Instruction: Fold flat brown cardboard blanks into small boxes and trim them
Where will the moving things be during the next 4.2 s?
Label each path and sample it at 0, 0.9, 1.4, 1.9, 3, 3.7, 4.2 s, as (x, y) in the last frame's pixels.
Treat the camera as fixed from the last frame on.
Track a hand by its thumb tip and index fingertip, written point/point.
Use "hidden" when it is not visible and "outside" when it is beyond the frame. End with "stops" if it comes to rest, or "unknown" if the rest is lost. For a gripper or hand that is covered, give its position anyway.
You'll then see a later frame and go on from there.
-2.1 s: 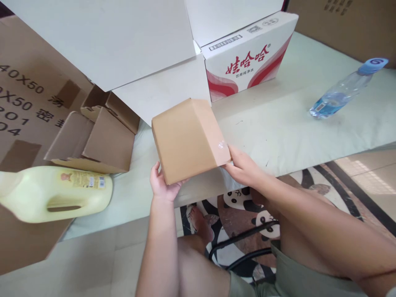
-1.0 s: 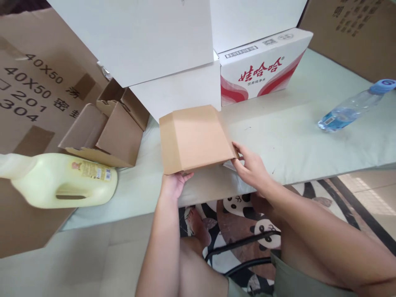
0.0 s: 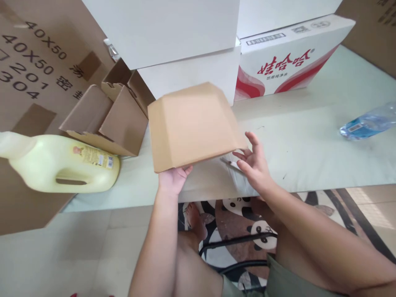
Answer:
brown cardboard box blank: (195, 128) (195, 128) (198, 127) (191, 122) (204, 133) (199, 134) (200, 135)
left hand: (170, 154)/(176, 151) (181, 154)/(181, 151) (188, 153)/(188, 148) (181, 155)/(181, 151) (187, 160)/(183, 155) (187, 164)/(179, 151) (188, 161)/(185, 153)
right hand: (233, 160)/(242, 132) (231, 156)/(238, 134) (226, 160)/(238, 133) (233, 153)/(232, 140) (255, 139)/(243, 136) (242, 145)/(232, 144) (244, 144)/(233, 145)

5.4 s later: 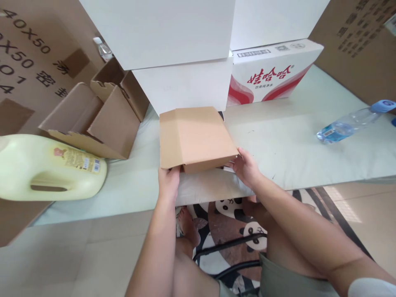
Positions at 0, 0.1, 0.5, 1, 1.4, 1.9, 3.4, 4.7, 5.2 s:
brown cardboard box blank: (197, 139) (197, 139) (197, 140) (197, 140) (197, 140) (197, 141) (196, 141) (208, 142) (206, 142)
left hand: (182, 161)/(180, 154) (182, 161)/(180, 154) (182, 161)/(180, 154) (182, 160)/(180, 153) (181, 159)/(181, 153) (181, 159)/(180, 153) (171, 156)/(175, 143) (171, 154)/(164, 139) (166, 154)/(162, 148)
right hand: (237, 147)/(227, 147) (238, 147)/(227, 147) (237, 147)/(226, 147) (236, 147)/(226, 148) (236, 147)/(226, 148) (236, 147)/(227, 149) (231, 158)/(221, 142) (223, 163)/(223, 150) (220, 162)/(233, 143)

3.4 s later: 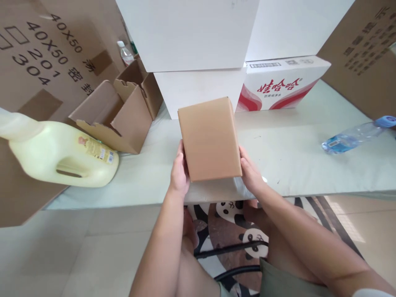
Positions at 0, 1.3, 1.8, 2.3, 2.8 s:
brown cardboard box blank: (209, 139) (219, 142) (217, 141) (210, 144) (218, 142)
left hand: (186, 151)/(188, 140) (185, 150)/(177, 136) (180, 149)/(175, 144) unknown
right hand: (241, 157)/(232, 143) (232, 163)/(232, 150) (229, 161)/(242, 145) (230, 161)/(237, 150) (255, 147)/(248, 152)

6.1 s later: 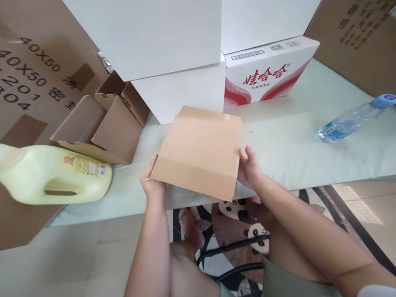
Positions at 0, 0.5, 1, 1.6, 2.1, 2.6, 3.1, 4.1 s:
brown cardboard box blank: (199, 152) (216, 150) (217, 154) (215, 151) (213, 152) (212, 155) (213, 154) (216, 154)
left hand: (161, 161)/(160, 154) (161, 173)/(175, 155) (186, 169)/(176, 153) (175, 163)/(165, 152) (172, 164)/(172, 162) (170, 164)/(172, 163) (172, 164)/(174, 164) (176, 161)/(178, 163)
right hand: (243, 145)/(221, 146) (248, 146)/(228, 145) (252, 149)/(229, 149) (253, 149)/(234, 150) (254, 147)/(232, 152) (249, 147)/(228, 151) (250, 148)/(234, 151) (249, 146)/(234, 150)

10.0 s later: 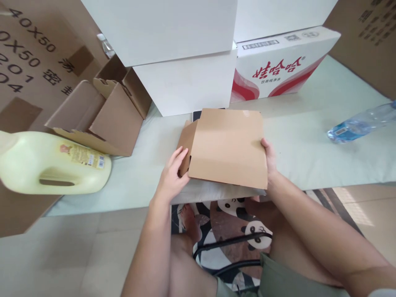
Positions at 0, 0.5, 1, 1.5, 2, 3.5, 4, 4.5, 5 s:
brown cardboard box blank: (224, 148) (185, 130) (194, 137) (205, 144) (207, 140) (236, 136) (227, 142) (229, 146) (227, 149)
left hand: (191, 170)/(188, 149) (167, 150)/(167, 145) (173, 153)/(176, 151) (173, 162)/(177, 159) (177, 160)/(180, 157) (203, 182)/(202, 172) (201, 183)/(199, 170) (207, 182)/(200, 169) unknown
right hand: (260, 137)/(240, 144) (240, 149)/(241, 137) (242, 156)/(232, 154) (244, 155)/(243, 158) (256, 147)/(254, 145) (267, 147)/(260, 147) (257, 151)/(252, 150) stops

